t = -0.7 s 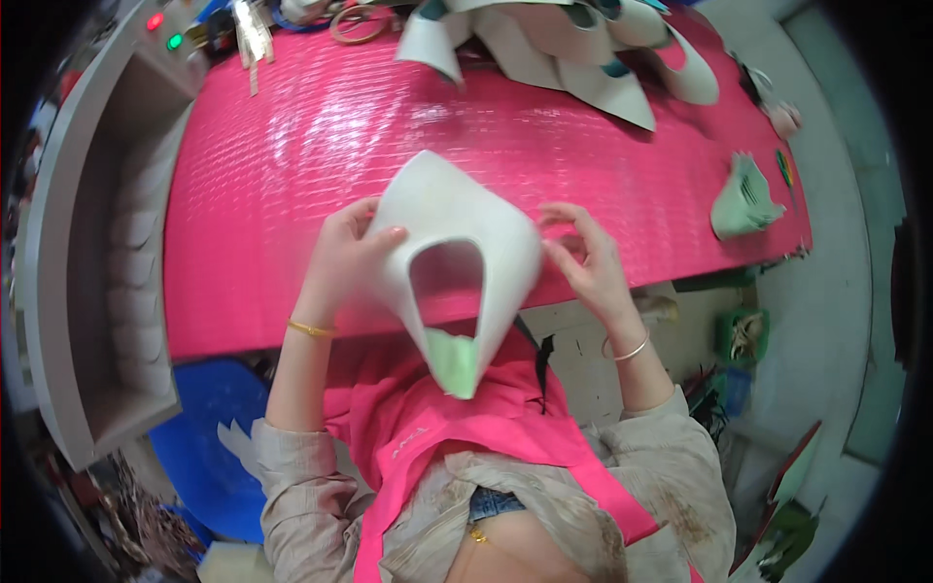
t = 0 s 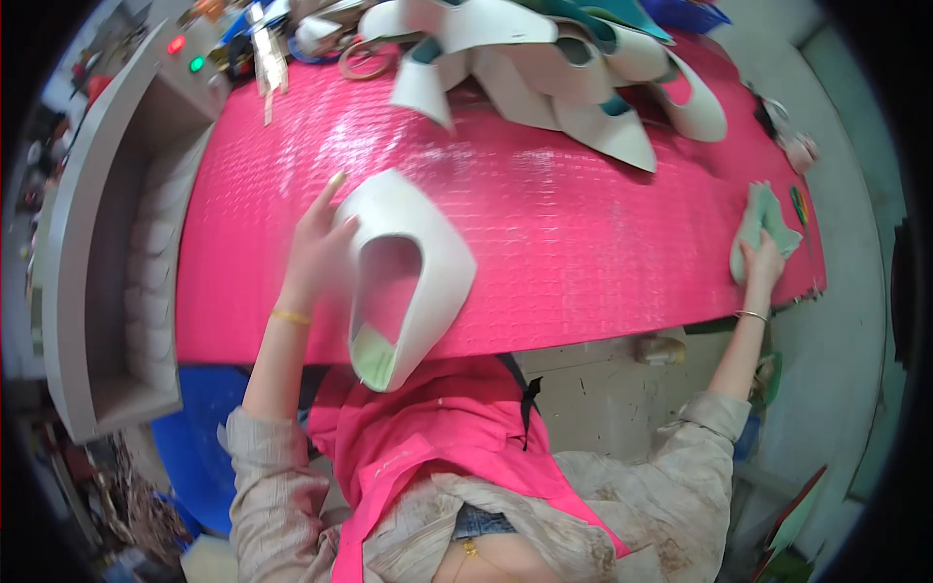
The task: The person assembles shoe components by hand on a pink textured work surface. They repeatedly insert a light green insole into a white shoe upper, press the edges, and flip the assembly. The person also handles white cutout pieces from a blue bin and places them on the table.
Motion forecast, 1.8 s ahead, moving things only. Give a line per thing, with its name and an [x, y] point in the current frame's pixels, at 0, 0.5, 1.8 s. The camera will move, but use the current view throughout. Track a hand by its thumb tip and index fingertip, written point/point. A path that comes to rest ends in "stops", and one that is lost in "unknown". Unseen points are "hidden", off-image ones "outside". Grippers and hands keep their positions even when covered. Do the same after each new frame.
white shoe upper with green heel insert: [420, 255] [330, 247] [330, 247]
stack of light green inserts: [762, 230] [731, 303] hidden
left hand: [355, 222]/[344, 180] [269, 230]/[245, 214] [297, 348]/[286, 313]
right hand: [744, 241]/[761, 231] [465, 230]/[439, 204] [468, 258]/[446, 222]

